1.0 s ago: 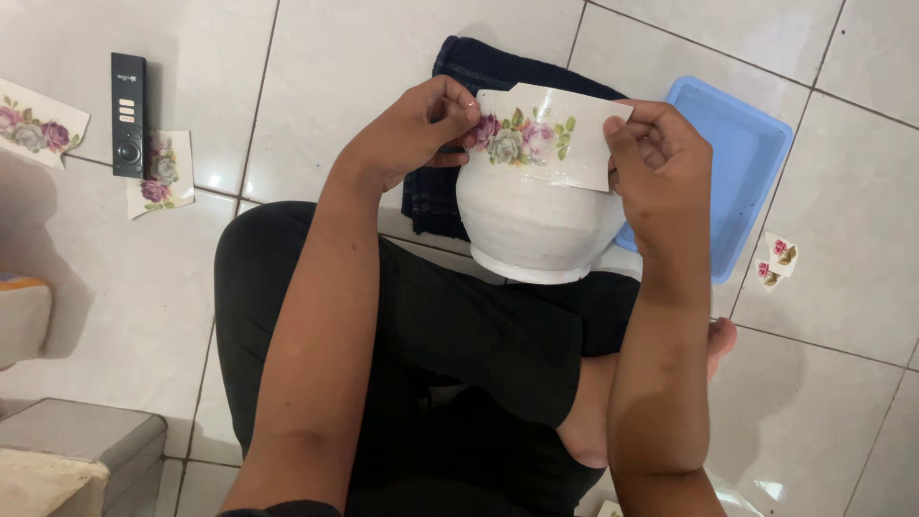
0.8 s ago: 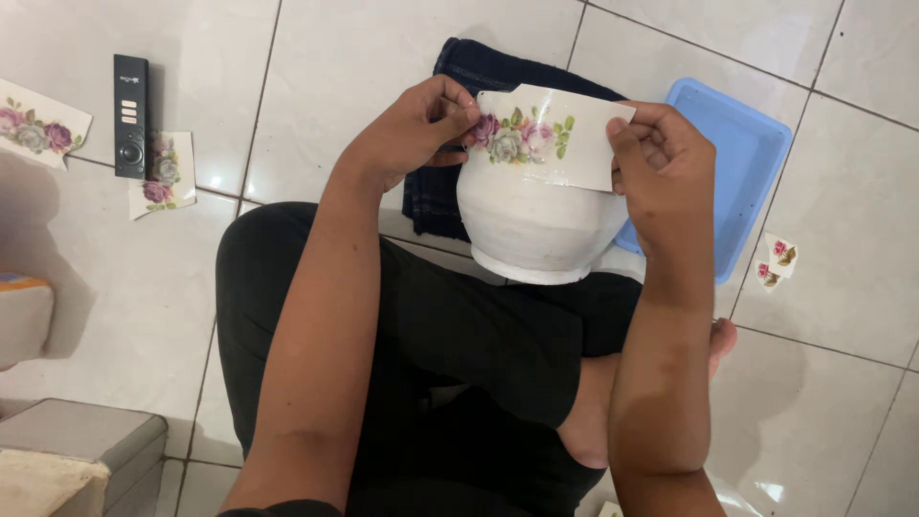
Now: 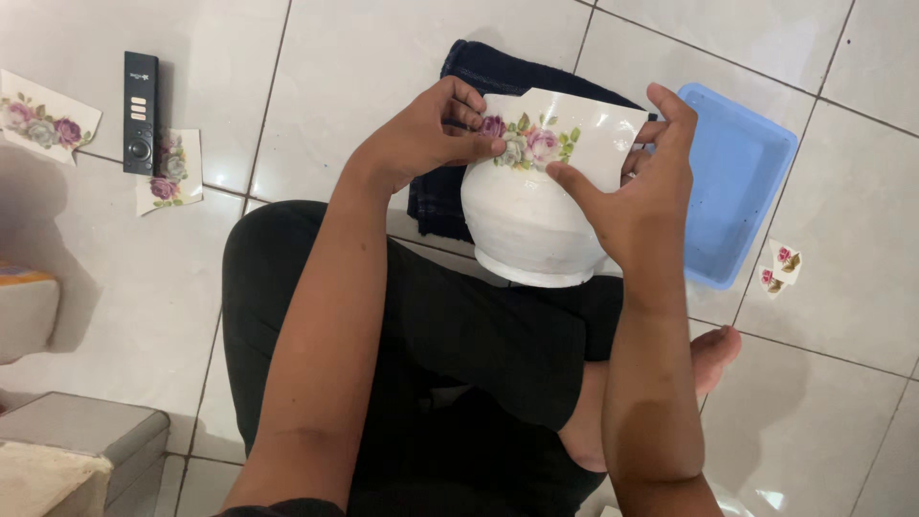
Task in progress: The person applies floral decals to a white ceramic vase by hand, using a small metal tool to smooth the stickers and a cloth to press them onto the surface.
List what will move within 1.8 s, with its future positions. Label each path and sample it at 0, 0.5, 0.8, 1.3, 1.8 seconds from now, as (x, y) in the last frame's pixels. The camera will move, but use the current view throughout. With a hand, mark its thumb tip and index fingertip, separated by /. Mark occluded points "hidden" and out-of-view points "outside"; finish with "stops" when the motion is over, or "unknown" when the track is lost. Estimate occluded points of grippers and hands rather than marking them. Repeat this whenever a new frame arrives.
left hand: (501, 149)/(484, 115) (486, 120)/(481, 118) (479, 115)/(480, 114) (490, 133)/(479, 125) (492, 136)/(484, 124)
right hand: (551, 166)/(651, 92) (607, 134)/(658, 96) (614, 139)/(661, 95) (609, 139)/(648, 97) (618, 141)/(648, 96)

